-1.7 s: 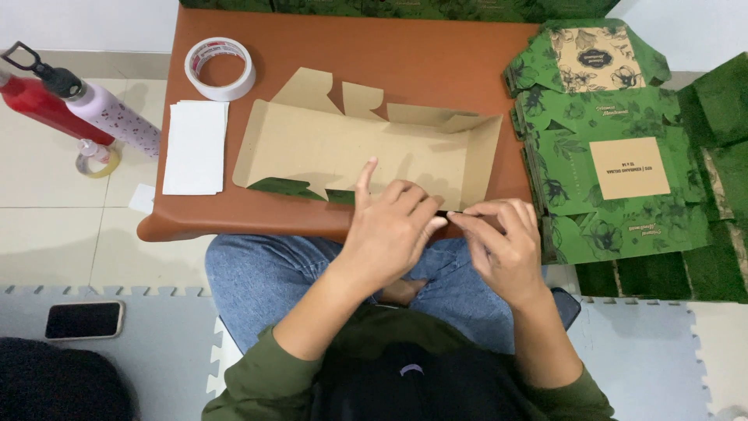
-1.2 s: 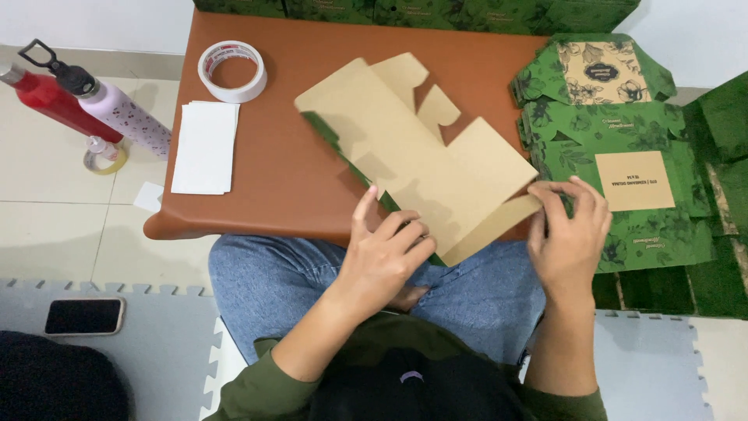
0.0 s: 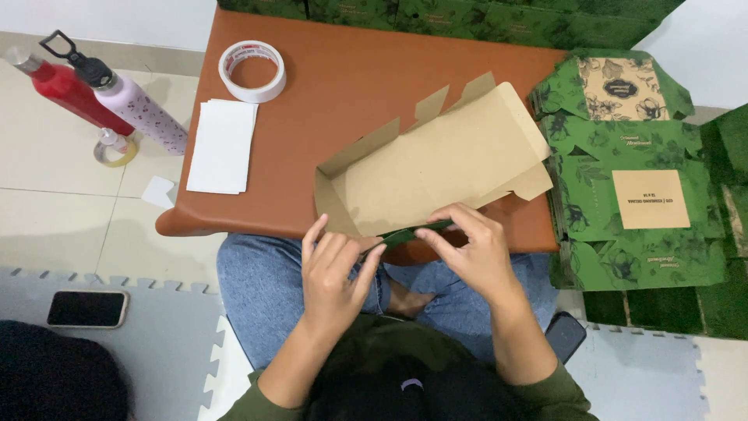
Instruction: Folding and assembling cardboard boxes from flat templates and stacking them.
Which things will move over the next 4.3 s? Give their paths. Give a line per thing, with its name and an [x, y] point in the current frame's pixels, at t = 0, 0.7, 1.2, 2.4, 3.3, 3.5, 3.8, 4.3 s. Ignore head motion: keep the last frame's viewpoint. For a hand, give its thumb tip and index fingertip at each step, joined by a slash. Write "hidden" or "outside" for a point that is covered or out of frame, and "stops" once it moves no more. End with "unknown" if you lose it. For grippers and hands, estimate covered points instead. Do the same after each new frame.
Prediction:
green and tan cardboard box: [430, 166] [428, 166] [429, 163] [430, 163] [420, 147] [420, 146] [434, 152] [448, 160]
left hand: [382, 248]/[380, 240] [391, 243]/[394, 242] [404, 236]/[392, 238] [407, 238]/[392, 243] [409, 269]/[399, 223] [369, 234]/[328, 188] [390, 257]/[360, 206] [394, 219]/[424, 201]
right hand: [420, 232]/[428, 224] [426, 217]/[416, 220] [492, 227]/[474, 223] [446, 211]/[445, 218] [498, 183]/[485, 159] [451, 232]/[447, 207] [464, 238]/[453, 255] [464, 233]/[451, 219]

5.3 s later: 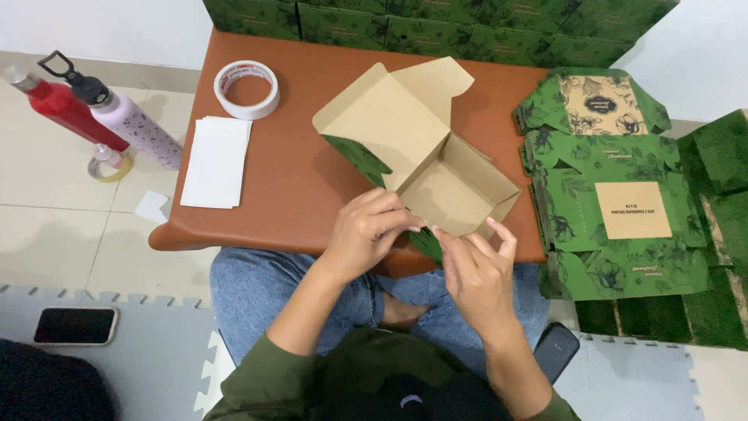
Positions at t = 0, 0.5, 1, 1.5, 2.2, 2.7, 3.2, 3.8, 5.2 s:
green and tan cardboard box: [430, 170] [421, 159] [417, 150] [417, 150] [417, 150] [417, 150] [417, 150] [417, 150] [432, 182]
white paper sheet: [214, 163] [214, 163] [214, 163] [213, 167] [239, 188] [374, 192] [416, 180] [422, 177] hidden
left hand: [418, 220]/[416, 227] [421, 259]/[414, 231] [320, 233]/[317, 205] [199, 215]/[181, 185] [226, 212]/[178, 178] [339, 201]/[321, 158] [387, 172]/[393, 179] [392, 174]/[393, 175] [373, 193]/[371, 140]
right hand: [446, 237]/[436, 228] [441, 244]/[444, 213] [411, 252]/[411, 234] [235, 203]/[227, 196] [275, 196]/[268, 191] [411, 202]/[411, 186] [442, 179]/[434, 185] [438, 162]/[441, 164] [475, 196]/[473, 146]

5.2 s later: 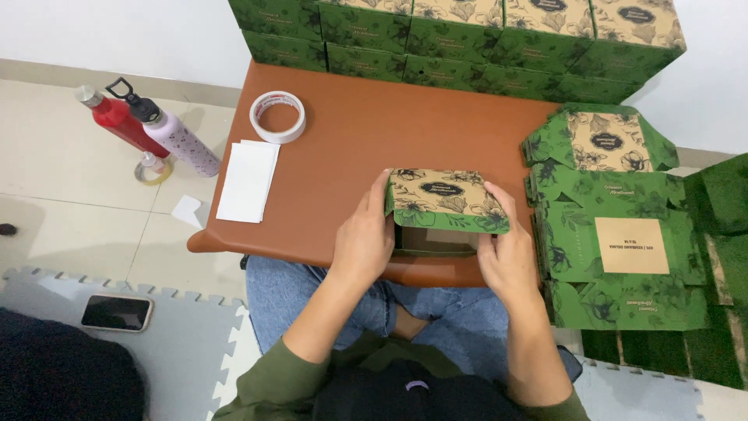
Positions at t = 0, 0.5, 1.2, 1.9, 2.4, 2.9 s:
left hand: [387, 219]/[386, 168] [393, 237]/[392, 183] [389, 251]/[390, 233] [393, 250]/[392, 244] [389, 254]/[389, 252] [394, 256]/[391, 257]
right hand: [486, 227]/[486, 179] [501, 245]/[499, 192] [481, 253]/[488, 228] [486, 259]/[488, 239] [489, 261]/[488, 249] [478, 270]/[490, 252]

